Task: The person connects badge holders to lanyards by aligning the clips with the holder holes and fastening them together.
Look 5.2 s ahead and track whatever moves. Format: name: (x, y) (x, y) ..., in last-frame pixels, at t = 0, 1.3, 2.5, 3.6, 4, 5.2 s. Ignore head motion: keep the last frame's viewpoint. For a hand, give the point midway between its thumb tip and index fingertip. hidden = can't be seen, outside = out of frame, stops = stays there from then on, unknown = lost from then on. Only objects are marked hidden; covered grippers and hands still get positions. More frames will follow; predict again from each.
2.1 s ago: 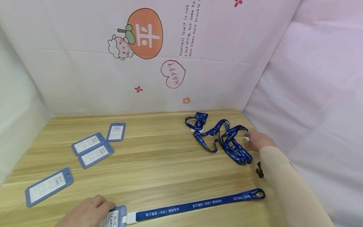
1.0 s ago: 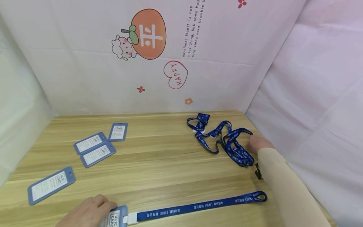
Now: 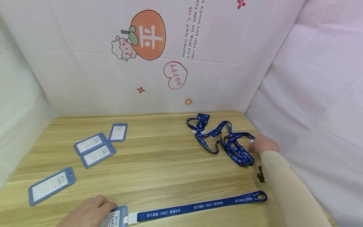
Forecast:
blue lanyard with white clip: (239, 151) (240, 153) (231, 159) (217, 176) (216, 176) (221, 174)
left hand: (120, 224) (120, 225) (121, 226) (119, 222) (117, 219) (69, 176)
right hand: (257, 148) (252, 125) (218, 126) (180, 160) (180, 161) (179, 165)

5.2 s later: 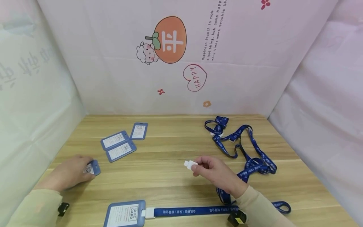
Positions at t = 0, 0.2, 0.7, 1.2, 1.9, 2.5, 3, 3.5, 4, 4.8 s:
blue badge holder with white ID card: (85, 173) (85, 173) (85, 172) (86, 174) (100, 170) (122, 171) (135, 174) (144, 175) (149, 177) (154, 179)
left hand: (96, 168) (96, 168) (94, 167) (97, 169) (114, 166) (137, 166) (149, 170) (159, 172) (164, 174) (170, 177)
right hand: (196, 166) (196, 167) (195, 167) (196, 168) (196, 166) (195, 165) (193, 164) (191, 167) (187, 168) (183, 172)

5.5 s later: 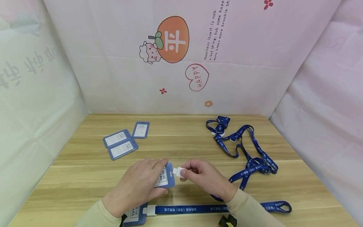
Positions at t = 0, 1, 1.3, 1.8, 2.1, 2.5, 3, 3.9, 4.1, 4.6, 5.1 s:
blue badge holder with white ID card: (157, 177) (159, 179) (160, 180) (160, 180) stops
left hand: (172, 176) (173, 178) (174, 179) (175, 181) (175, 180) (175, 180) (175, 180) (176, 180) stops
right hand: (184, 172) (182, 175) (182, 176) (181, 176) (181, 176) (181, 176) (180, 177) (181, 179) (181, 179) stops

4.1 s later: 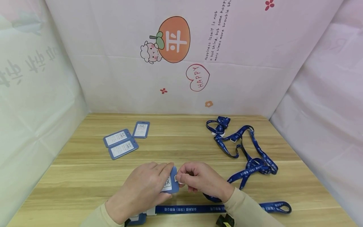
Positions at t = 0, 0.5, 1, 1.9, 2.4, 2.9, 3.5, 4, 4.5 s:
blue badge holder with white ID card: (162, 182) (163, 182) (162, 183) (160, 180) (157, 179) (154, 177) (150, 175) (148, 176) (146, 176)
blue lanyard with white clip: (231, 180) (231, 180) (232, 180) (235, 176) (241, 175) (233, 180) (236, 172) (236, 164) (231, 162)
left hand: (177, 181) (177, 181) (177, 183) (175, 179) (172, 178) (169, 176) (166, 174) (163, 174) (161, 174)
right hand: (182, 179) (181, 181) (181, 182) (184, 177) (191, 174) (199, 169) (212, 162) (218, 161) (223, 160)

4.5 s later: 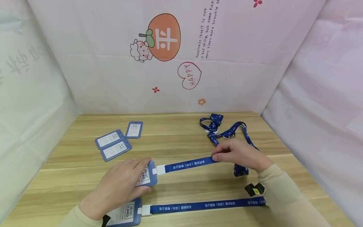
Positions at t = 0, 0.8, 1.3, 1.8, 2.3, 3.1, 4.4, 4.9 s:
blue badge holder with white ID card: (140, 176) (134, 176) (131, 176) (128, 179) (127, 183) stops
blue lanyard with white clip: (224, 158) (220, 161) (218, 164) (214, 168) (210, 173) (208, 176) stops
left hand: (154, 174) (150, 174) (147, 175) (144, 178) (142, 183) (140, 185) (140, 187) (139, 188)
right hand: (216, 157) (228, 158) (233, 160) (236, 163) (237, 168) (236, 171) (233, 173) (233, 174)

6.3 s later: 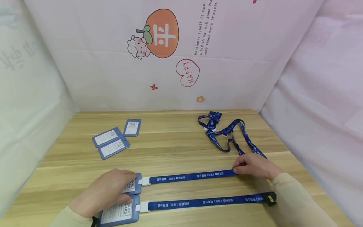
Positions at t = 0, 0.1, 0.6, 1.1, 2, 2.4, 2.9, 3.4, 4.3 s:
right hand: (237, 171) (238, 171) (245, 172) (251, 171) (262, 168) (267, 161) (261, 150) (248, 142) (237, 134)

